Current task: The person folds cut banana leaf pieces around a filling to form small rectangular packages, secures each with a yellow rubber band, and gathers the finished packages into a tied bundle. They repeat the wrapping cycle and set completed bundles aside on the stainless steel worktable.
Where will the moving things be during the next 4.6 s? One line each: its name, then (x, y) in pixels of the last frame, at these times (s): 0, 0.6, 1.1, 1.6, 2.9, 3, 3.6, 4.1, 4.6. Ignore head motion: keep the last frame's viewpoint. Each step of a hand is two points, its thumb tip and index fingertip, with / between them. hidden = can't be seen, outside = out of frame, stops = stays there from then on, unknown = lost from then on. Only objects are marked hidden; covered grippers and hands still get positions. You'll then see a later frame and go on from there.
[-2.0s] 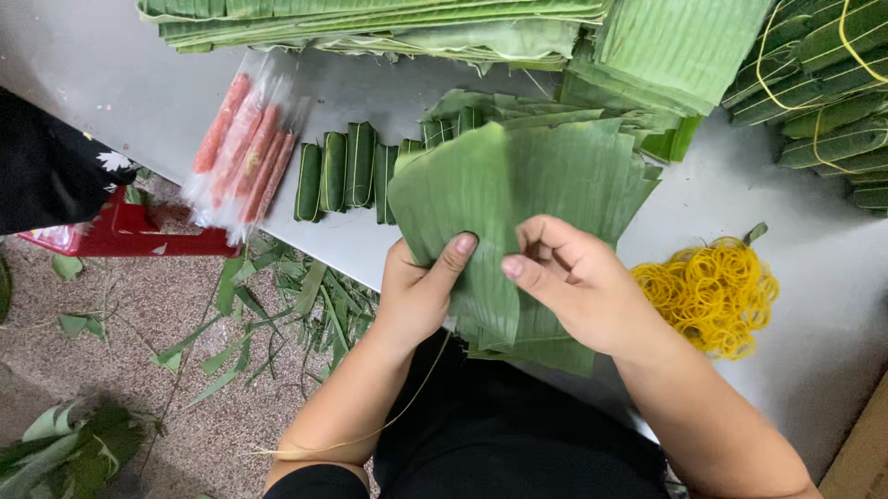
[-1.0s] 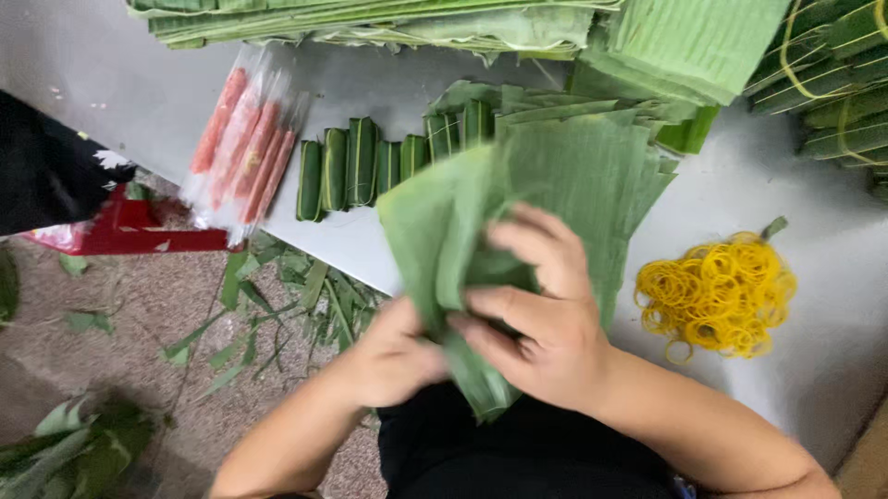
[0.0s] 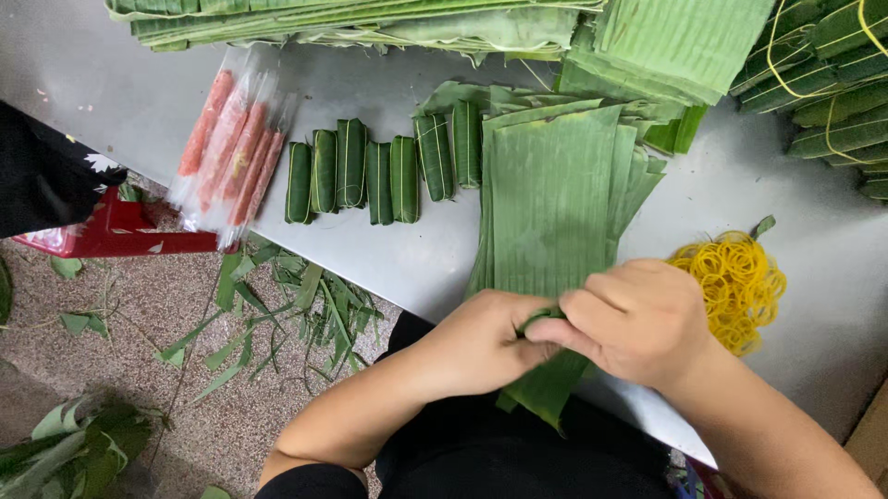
banana leaf lining pieces: (545, 363) (543, 242) (539, 248) (542, 248) (544, 252) (543, 251) (532, 237) (517, 265) (519, 271)
pile of wrapped pink meat sticks: (232, 148) (232, 148) (242, 129) (281, 144) (265, 162) stops
left hand: (561, 349)/(572, 332) (261, 160)/(242, 150) (266, 145)/(174, 99) (257, 141)/(238, 131) (518, 306)/(509, 267) (507, 329)/(510, 279) (519, 272)/(516, 246) (497, 350)/(513, 319) (471, 342)/(497, 323)
right hand: (542, 328)/(580, 311) (541, 286)/(509, 255) (531, 305)/(501, 269) (528, 302)/(502, 269) (550, 325)/(562, 291) (556, 328)/(556, 288) (550, 272)/(547, 245) (546, 291)/(533, 263) (556, 354)/(539, 284)

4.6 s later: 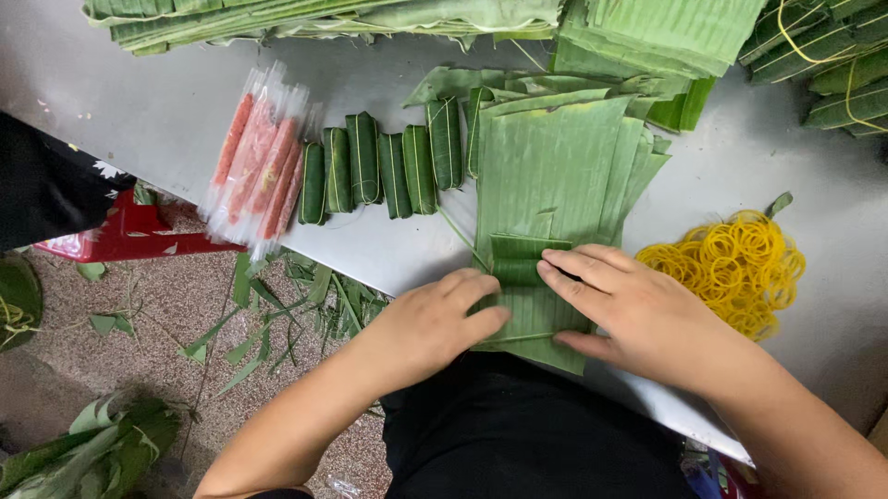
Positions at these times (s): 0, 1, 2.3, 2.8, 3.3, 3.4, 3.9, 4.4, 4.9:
banana leaf lining pieces: (524, 259) (546, 267) hidden hidden hidden hidden hidden hidden hidden
banana leaf wrapper with yellowed edge: (544, 215) (544, 210) (547, 185) (547, 152) (529, 275) (528, 289) (540, 294) (549, 335) (572, 340)
left hand: (478, 333)/(503, 313) (527, 279)/(539, 257) (535, 223)/(539, 186) (536, 178)/(546, 113) (528, 278)/(540, 226) (528, 290)/(539, 241) (539, 350)/(547, 229) (536, 324)/(590, 302) (540, 376)/(593, 286)
right hand: (564, 342)/(545, 271) (564, 292)/(555, 255) (561, 217)/(557, 175) (556, 180)/(563, 131) (562, 295)/(564, 213) (560, 337)/(555, 266) (552, 352)/(555, 272) (557, 335)/(550, 307) (595, 296)/(571, 283)

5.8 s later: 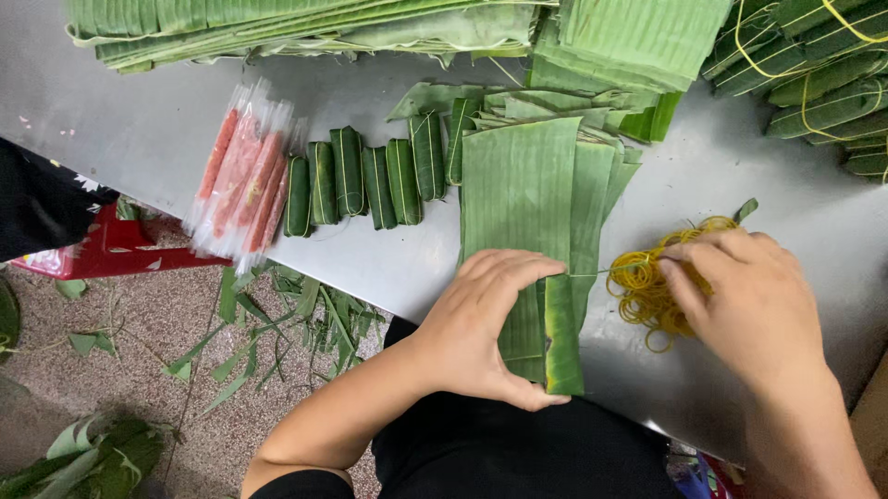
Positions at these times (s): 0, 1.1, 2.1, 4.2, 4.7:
banana leaf wrapper with yellowed edge: (562, 334) (522, 339) (440, 230) (353, 195) (353, 195)
yellow rubber band: hidden (582, 283) (487, 279) (369, 187) (369, 187)
left hand: (555, 400)/(558, 266) (501, 401)/(551, 256) (432, 264)/(477, 202) (224, 39)/outside (353, 16)/outside
right hand: (664, 269)/(670, 256) (608, 258)/(584, 274) (526, 368)/(527, 338) unknown

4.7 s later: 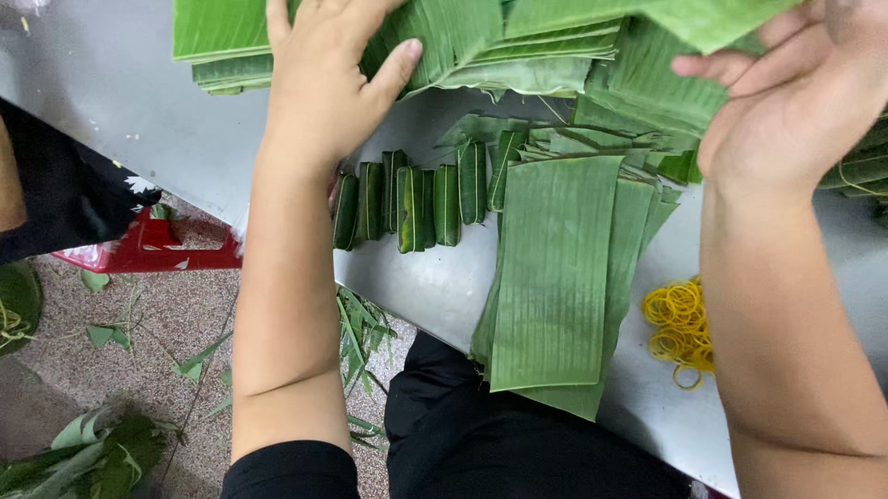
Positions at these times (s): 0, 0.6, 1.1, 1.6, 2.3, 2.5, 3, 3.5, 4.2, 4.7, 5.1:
long banana leaf sheets: (388, 30) (390, 54) stops
banana leaf lining pieces: (666, 14) (834, 81) (546, 198) (597, 247) (594, 229) (614, 298) (543, 336) (551, 337) (646, 233) (556, 275) (555, 273)
left hand: (409, 50)/outside (571, 224)/(528, 76) (510, 267)/(518, 236) (545, 279)/(562, 275) (572, 318)/(581, 282) (561, 348)/(589, 318) (558, 298)/(574, 278) (555, 371)/(534, 343) (365, 316)/(340, 324) (289, 185)/(279, 178) (317, 187)/(301, 181)
right hand: outside (683, 240)/(687, 216) (621, 287)/(640, 242) (616, 303)/(589, 266) (589, 274)/(660, 207) (649, 259)/(634, 213) (576, 396)/(566, 368) (556, 330)/(552, 313) (656, 269)/(666, 255) (535, 335)/(506, 302) (527, 347)/(507, 303)

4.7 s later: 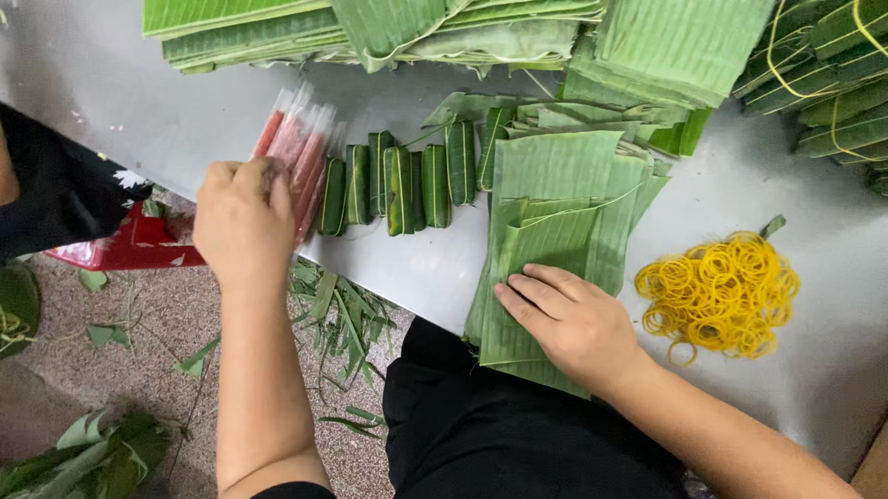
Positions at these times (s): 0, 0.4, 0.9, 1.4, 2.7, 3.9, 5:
plastic-wrapped pink meat stick: hidden (300, 165) (497, 288) (538, 289) (502, 266) hidden hidden
green banana leaf wrapper: (555, 180) (555, 180) (555, 180) (555, 180) (555, 180) (551, 214) (552, 155)
left hand: (280, 175)/(269, 168) (308, 175)/(291, 170) (479, 288)/(484, 266) (506, 293)/(493, 291) (515, 372)/(522, 353) (530, 266)/(528, 241) (540, 180)/(541, 106)
right hand: (532, 318)/(502, 286) (525, 330)/(504, 286) (535, 327)/(534, 284) (572, 296)/(590, 294) (552, 298)/(546, 264) (551, 286)/(548, 253) (555, 184)/(570, 127)

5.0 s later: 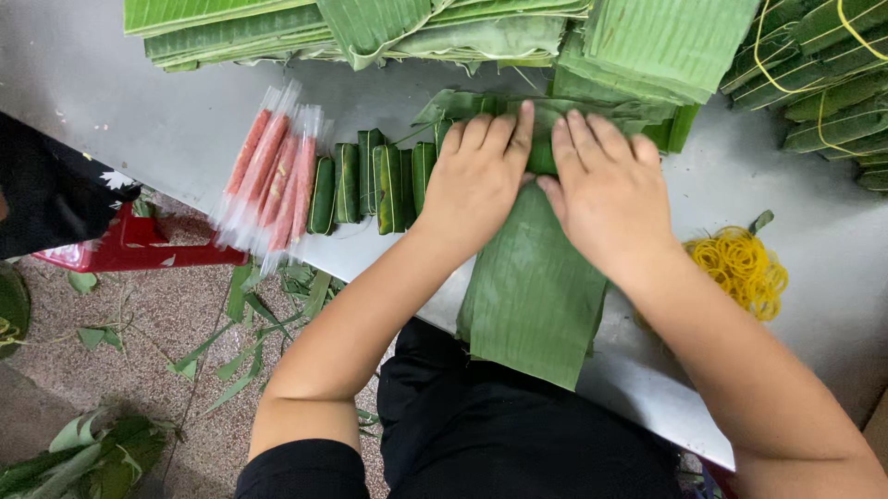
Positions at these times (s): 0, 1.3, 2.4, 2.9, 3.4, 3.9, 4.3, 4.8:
green banana leaf wrapper: (541, 152) (558, 300) (568, 348) (573, 335) (571, 326) (571, 338) (539, 278) (522, 291)
yellow rubber band: hidden hidden hidden hidden hidden (590, 287) (526, 276) (517, 300)
left hand: (531, 178)/(531, 103) (542, 359)/(539, 239) (544, 385)/(586, 303) (562, 384)/(578, 285) (555, 392)/(565, 268) (545, 382)/(564, 271) (537, 350)/(541, 230) (555, 327)/(497, 240)
right hand: (546, 181)/(560, 124) (555, 367)/(551, 273) (590, 310)/(573, 295) (627, 289)/(613, 253) (676, 276)/(680, 265) (620, 287)/(598, 291) (546, 345)/(564, 346) (675, 285)/(589, 240)

